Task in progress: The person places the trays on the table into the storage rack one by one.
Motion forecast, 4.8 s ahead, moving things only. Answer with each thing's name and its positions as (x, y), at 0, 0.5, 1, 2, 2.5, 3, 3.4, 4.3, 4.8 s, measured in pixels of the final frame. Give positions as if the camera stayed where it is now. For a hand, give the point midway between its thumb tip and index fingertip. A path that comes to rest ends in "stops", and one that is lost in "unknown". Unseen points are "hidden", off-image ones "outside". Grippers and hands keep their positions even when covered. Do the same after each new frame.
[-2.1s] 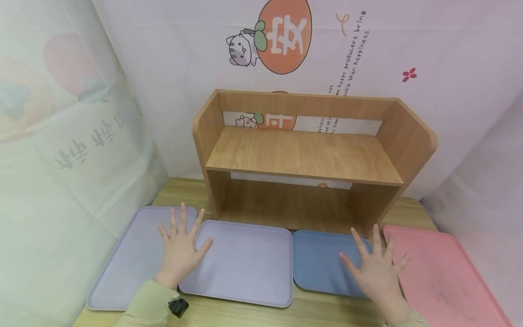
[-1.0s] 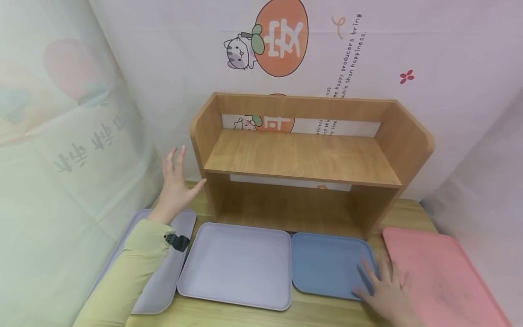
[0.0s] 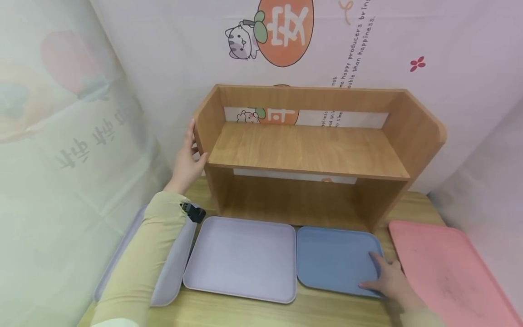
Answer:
small blue tray: (339, 260) (342, 257) (346, 258) (331, 243) (315, 207) (314, 177) (307, 168) (289, 168) (275, 170)
right hand: (371, 268) (375, 262) (382, 260) (382, 241) (373, 214) (362, 191) (348, 180) (340, 177) (330, 184)

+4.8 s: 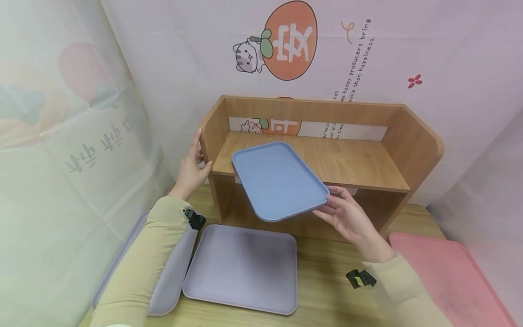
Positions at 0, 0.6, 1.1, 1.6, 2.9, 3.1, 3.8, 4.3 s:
small blue tray: (279, 178) (261, 175) (251, 168) (247, 162) (249, 154) stops
right hand: (332, 192) (303, 194) (288, 189) (281, 183) (282, 174) (283, 175) (306, 195) (326, 229)

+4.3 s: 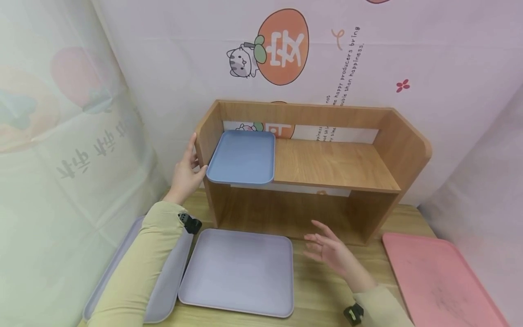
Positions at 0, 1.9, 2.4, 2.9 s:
large pink tray: (438, 289) hidden (436, 285) (423, 279)

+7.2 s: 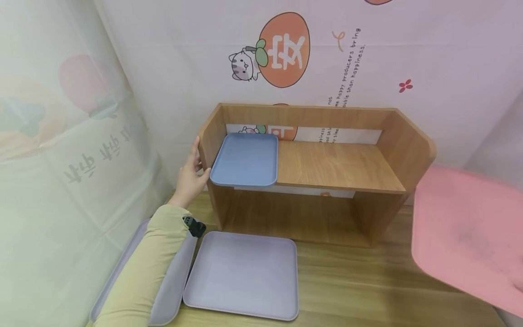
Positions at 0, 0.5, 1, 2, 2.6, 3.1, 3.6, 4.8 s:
large pink tray: hidden hidden hidden (350, 206) (347, 195) (344, 183) hidden (346, 176)

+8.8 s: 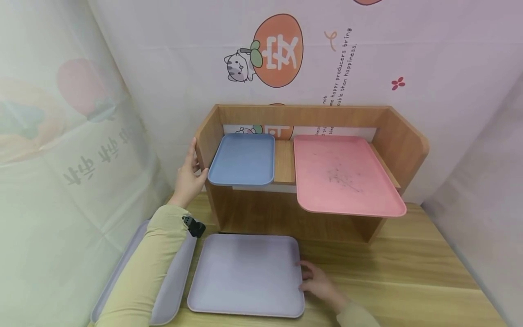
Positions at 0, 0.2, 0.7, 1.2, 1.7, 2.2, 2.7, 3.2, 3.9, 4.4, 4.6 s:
lavender tray: (248, 274) (252, 275) (267, 277) (285, 273) (295, 252) (288, 241) (280, 237) (274, 236) (273, 236) (272, 239) (270, 243)
right hand: (304, 277) (309, 277) (322, 274) (342, 273) (352, 266) (337, 259) (324, 260) (314, 262) (327, 250) (323, 254) (323, 260)

